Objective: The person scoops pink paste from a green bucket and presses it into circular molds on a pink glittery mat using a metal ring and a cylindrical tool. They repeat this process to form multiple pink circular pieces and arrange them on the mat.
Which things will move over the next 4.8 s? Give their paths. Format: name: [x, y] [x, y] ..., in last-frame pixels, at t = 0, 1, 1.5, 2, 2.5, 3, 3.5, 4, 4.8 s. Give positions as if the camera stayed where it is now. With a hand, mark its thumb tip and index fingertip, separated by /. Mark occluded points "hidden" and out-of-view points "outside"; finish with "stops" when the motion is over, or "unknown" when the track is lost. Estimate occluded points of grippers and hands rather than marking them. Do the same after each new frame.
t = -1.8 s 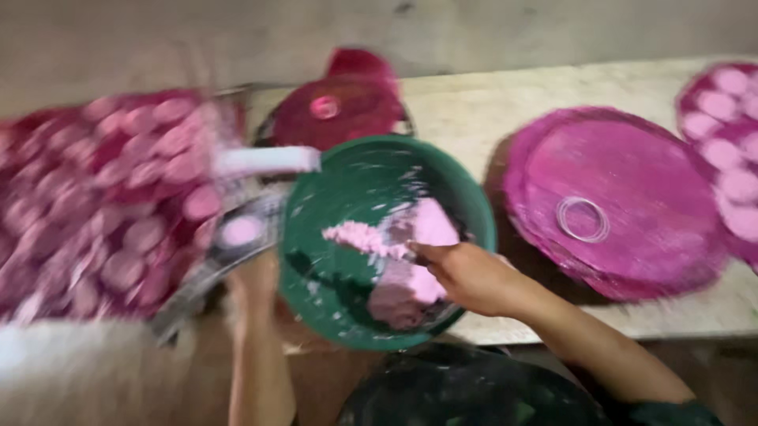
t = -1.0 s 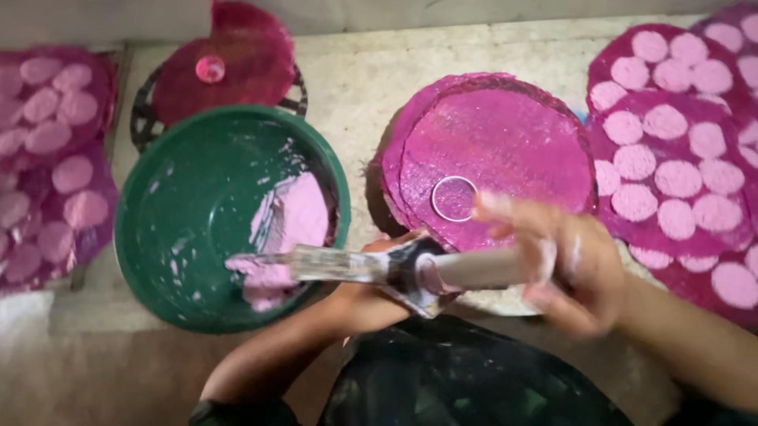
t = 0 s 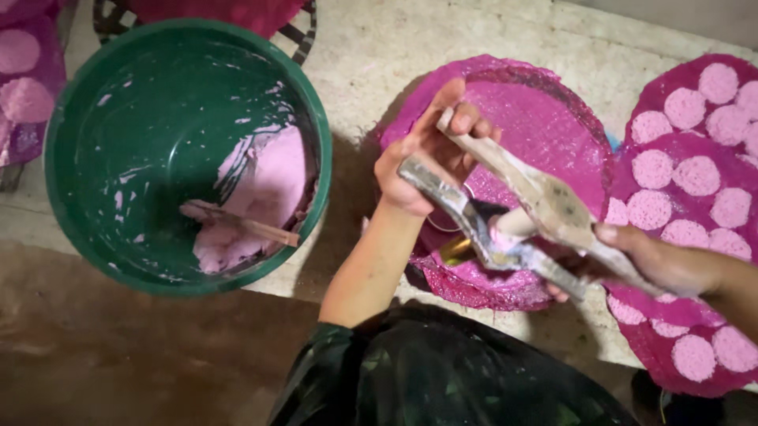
metal press body with brass barrel: [488, 239] [466, 178] [470, 192] [458, 170] [566, 167] [582, 181] [586, 186] [492, 193] [461, 143]
wooden-handled press plunger: [551, 207] [503, 168] [508, 177] [495, 161] [634, 180] [641, 193] [648, 196] [525, 170] [484, 122]
metal ring mold: [448, 209] [448, 209] [448, 209] [448, 209] [461, 205] [458, 203] [464, 166] [448, 158] [448, 158]
left hand: [402, 148]/[453, 100] [382, 97]/[410, 94] [394, 108]/[413, 108] [385, 81]/[418, 81] [464, 230]/[446, 182] [462, 229]/[443, 164] [468, 202]/[444, 130] [397, 74]/[468, 65] [373, 56]/[392, 79]
right hand: [593, 227]/[549, 259] [534, 185]/[535, 212] [534, 187]/[546, 231] [530, 184]/[521, 202] [653, 235]/[587, 208] [657, 252]/[588, 228] [667, 248]/[611, 221] [562, 188]/[539, 229] [513, 136]/[527, 157]

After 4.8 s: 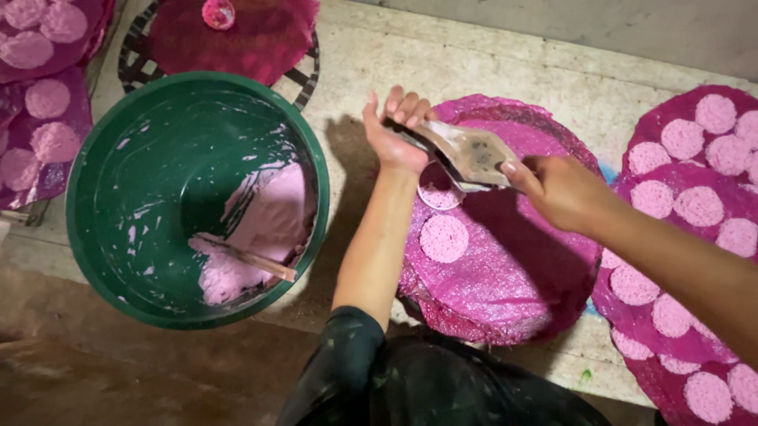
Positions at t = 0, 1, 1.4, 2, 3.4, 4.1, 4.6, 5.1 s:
metal press body with brass barrel: [456, 173] [454, 165] [456, 156] [594, 181] [182, 416] [79, 275] [46, 269] [52, 252]
wooden-handled press plunger: [477, 154] [471, 146] [493, 158] [632, 182] outside [25, 186] [11, 190] [22, 179]
paste-covered spatula: [245, 257] [245, 257] [245, 257] [245, 257] [245, 257] [251, 234] [264, 262] [287, 251]
metal ring mold: [441, 187] [441, 187] [441, 187] [455, 182] [485, 149] stops
left hand: [372, 93]/[390, 114] [372, 89]/[389, 106] [425, 165]/[410, 137] [459, 208]/[440, 148] outside/[249, 412] [116, 252]/[102, 244] [80, 240]/[9, 218] [84, 233]/[16, 206]
right hand: [505, 168]/[521, 186] [497, 157]/[507, 176] [531, 176]/[514, 199] [649, 240]/[585, 224] outside [238, 251]/[224, 233] [259, 271]/[228, 260] [291, 272]/[286, 258]

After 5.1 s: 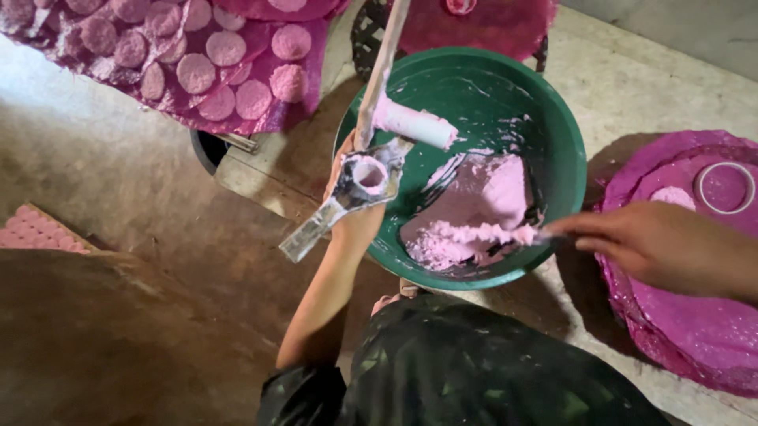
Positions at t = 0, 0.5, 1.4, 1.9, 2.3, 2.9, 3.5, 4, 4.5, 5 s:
metal press body with brass barrel: [365, 179] [371, 171] [416, 206] [399, 190] [402, 190] [365, 168] [405, 143] [408, 170] [417, 174] [405, 184]
wooden-handled press plunger: [374, 106] [379, 97] [480, 159] [454, 129] [455, 137] [398, 78] [417, 37] [472, 84] [469, 109] [470, 124]
paste-covered spatula: [539, 234] [499, 252] [542, 206] [585, 187] [583, 204] [541, 177] [481, 185] [525, 162] [537, 163] [579, 169]
left hand: [395, 168]/[359, 129] [400, 159]/[366, 120] [451, 226]/[452, 175] [426, 189]/[433, 170] [401, 165]/[426, 148] [401, 154]/[394, 133] [419, 144]/[410, 92] [401, 118]/[402, 66] [432, 167]/[429, 134] [385, 150]/[409, 140]
right hand: [588, 253]/[557, 240] [524, 280]/[479, 251] [510, 236]/[489, 215] [549, 206]/[526, 186] [546, 226]/[521, 204] [560, 202]/[529, 164] [479, 201]/[478, 170] [545, 174]/[523, 150] [495, 187]/[488, 175] [505, 198]/[486, 177]

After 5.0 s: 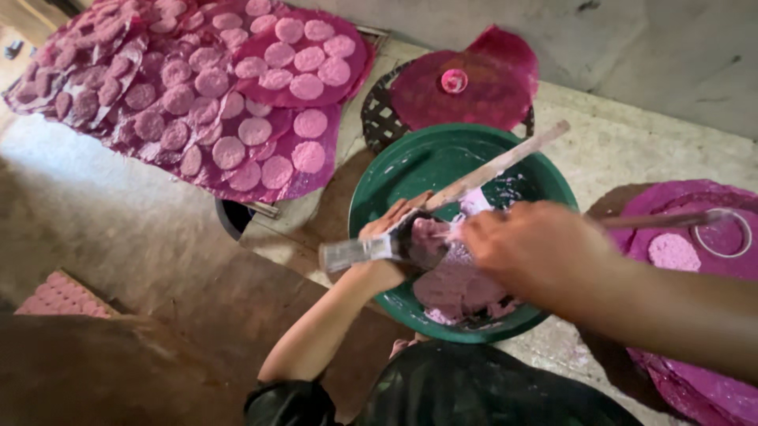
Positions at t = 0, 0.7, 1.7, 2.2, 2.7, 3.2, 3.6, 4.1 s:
metal press body with brass barrel: [412, 240] [373, 216] [520, 301] [657, 404] [670, 352] outside outside outside
wooden-handled press plunger: [468, 186] [396, 142] [644, 256] outside [737, 381] outside outside outside
paste-covered spatula: [568, 225] [456, 254] [463, 271] stops
stack of round glittery pink mats: [699, 296] [699, 296] [699, 296] [699, 296] [699, 296] [655, 306] [659, 313] [692, 320]
left hand: [393, 210]/[414, 201] [399, 209]/[379, 165] [524, 332]/[544, 302] outside/[691, 417] [701, 394]/[723, 372] [579, 222]/[582, 221] [566, 340]/[544, 316] [609, 320]/[571, 269]
right hand: [504, 253]/[486, 234] [458, 270]/[448, 240] [694, 264]/[667, 186] outside outside/[703, 404] outside outside outside

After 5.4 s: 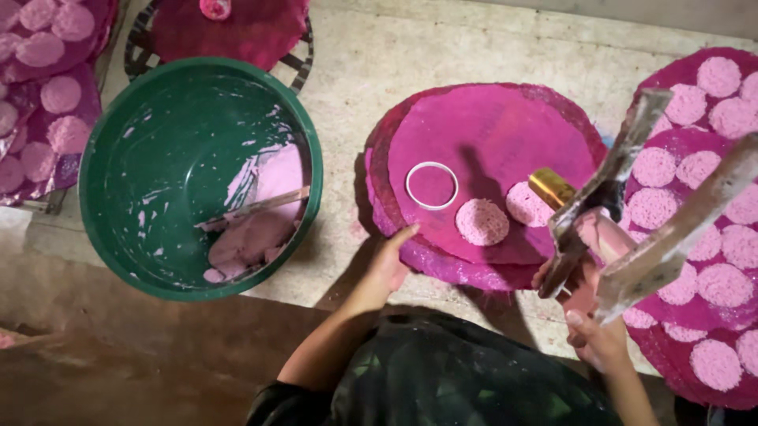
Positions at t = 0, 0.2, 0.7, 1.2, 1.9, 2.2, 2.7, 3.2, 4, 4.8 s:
metal press body with brass barrel: [586, 215] [595, 218] [642, 226] [644, 225] [491, 219] [472, 237] [450, 192] [462, 189] [447, 174] [536, 143]
wooden-handled press plunger: [651, 260] [661, 259] [709, 290] [708, 287] [573, 229] [539, 215] [490, 169] [500, 174] [485, 161] [595, 149]
metal ring mold: [431, 186] [431, 186] [431, 186] [431, 186] [431, 186] [431, 186] [431, 186] [431, 186] [431, 186] [452, 203]
stack of round glittery pink mats: [488, 186] [494, 175] [504, 178] [503, 188] stops
left hand: [418, 231]/[409, 209] [429, 230]/[438, 219] [424, 235]/[431, 225] [413, 230]/[393, 207] [434, 172]/[440, 127] [412, 152]/[453, 124] [360, 106]/[388, 99] [387, 109]/[412, 106] [376, 91]/[400, 96] [449, 238]/[453, 161]
right hand: [565, 315]/[563, 258] [573, 312]/[570, 257] [598, 319]/[609, 260] [600, 322]/[615, 261] [589, 290]/[522, 256] [578, 247]/[523, 268] [539, 192]/[531, 217] [526, 193]/[540, 229] [515, 180]/[522, 220] [620, 199]/[551, 189]

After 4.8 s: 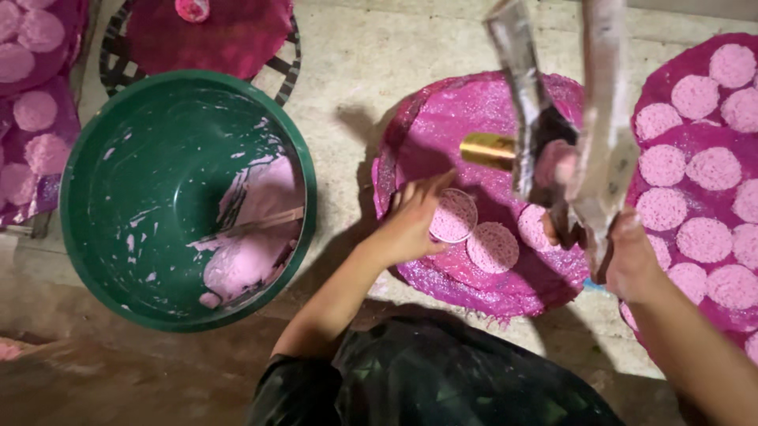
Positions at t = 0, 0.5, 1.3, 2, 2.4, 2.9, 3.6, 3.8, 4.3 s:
metal press body with brass barrel: [539, 154] [565, 161] [420, 165] [424, 154] [438, 142] [422, 141] [616, 162] [632, 178] outside
wooden-handled press plunger: [602, 160] [632, 173] [447, 143] [445, 129] [459, 119] [458, 126] [656, 161] [673, 174] outside
metal ring mold: [451, 215] [435, 164] [433, 170] [433, 170] [433, 170] [433, 170] [466, 131] [484, 129] [484, 129]
left hand: [450, 248]/[451, 168] [439, 194]/[425, 129] [330, 87]/[356, 102] [338, 70]/[358, 88] [358, 69]/[376, 84] [366, 75]/[381, 74] [458, 161]/[469, 85] [518, 165]/[538, 65] outside/[497, 419]
right hand: [630, 216]/[555, 199] [659, 231]/[586, 190] [479, 153]/[489, 185] [478, 146]/[480, 162] [495, 131]/[505, 159] [494, 145]/[494, 165] [668, 233]/[603, 209] [655, 231]/[614, 224] outside

